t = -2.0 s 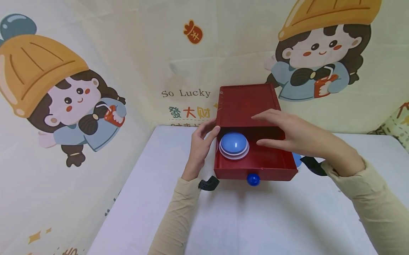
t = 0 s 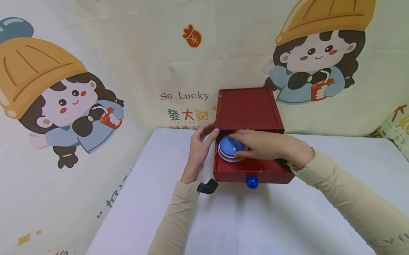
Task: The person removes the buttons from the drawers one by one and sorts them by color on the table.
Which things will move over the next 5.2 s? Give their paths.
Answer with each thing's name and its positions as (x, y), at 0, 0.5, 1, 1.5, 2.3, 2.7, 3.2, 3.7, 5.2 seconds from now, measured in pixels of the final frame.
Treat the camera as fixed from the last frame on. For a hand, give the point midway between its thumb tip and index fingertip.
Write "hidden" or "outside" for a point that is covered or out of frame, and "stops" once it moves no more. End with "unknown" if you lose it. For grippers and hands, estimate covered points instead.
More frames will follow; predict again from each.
blue push button with white base: (232, 148) (232, 148) (233, 149) (235, 151) (237, 150) (239, 150) (245, 149) (252, 146) (287, 139)
right hand: (232, 149) (231, 147) (231, 148) (233, 152) (233, 152) (237, 153) (244, 151) (253, 150) (291, 146)

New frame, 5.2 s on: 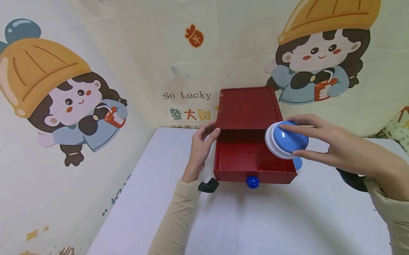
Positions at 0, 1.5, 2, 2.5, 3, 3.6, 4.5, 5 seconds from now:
blue push button with white base: (287, 140) (310, 145) (313, 146) (316, 150) (317, 154) (320, 157) (323, 162) (322, 165)
right hand: (292, 146) (314, 150) (316, 151) (319, 153) (320, 156) (322, 157) (324, 163) (324, 165)

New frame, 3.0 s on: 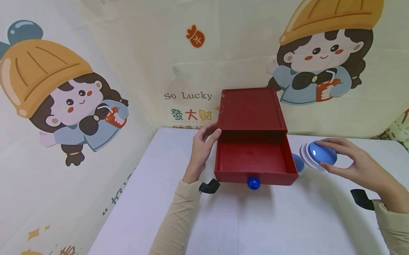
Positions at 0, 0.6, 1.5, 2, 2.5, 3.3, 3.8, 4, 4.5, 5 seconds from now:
blue push button with white base: (319, 155) (322, 158) (325, 163) (325, 166) (322, 167) (320, 173) stops
right hand: (322, 157) (324, 159) (326, 165) (326, 166) (323, 167) (320, 173) (320, 172) (321, 169) (321, 166) (317, 165)

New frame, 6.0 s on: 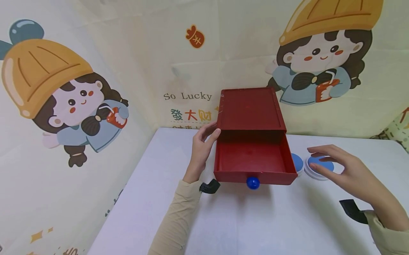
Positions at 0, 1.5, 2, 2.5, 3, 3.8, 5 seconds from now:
right hand: (312, 162) (306, 176) (301, 181) (292, 186) (281, 184) (268, 185) (252, 189)

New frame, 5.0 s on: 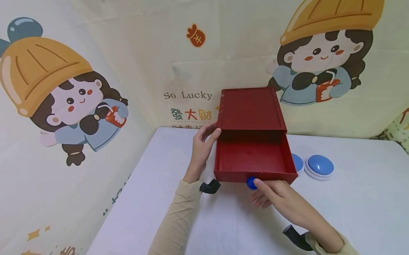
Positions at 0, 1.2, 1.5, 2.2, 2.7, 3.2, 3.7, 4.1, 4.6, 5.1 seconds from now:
red drawer with blue knob: (255, 163) (254, 161) (254, 159) (254, 155) (253, 151) (252, 148) (252, 145) (252, 143) stops
right hand: (253, 189) (251, 186) (251, 182) (250, 178) (249, 172) (247, 164) (247, 159) (247, 154) (247, 152) (246, 150)

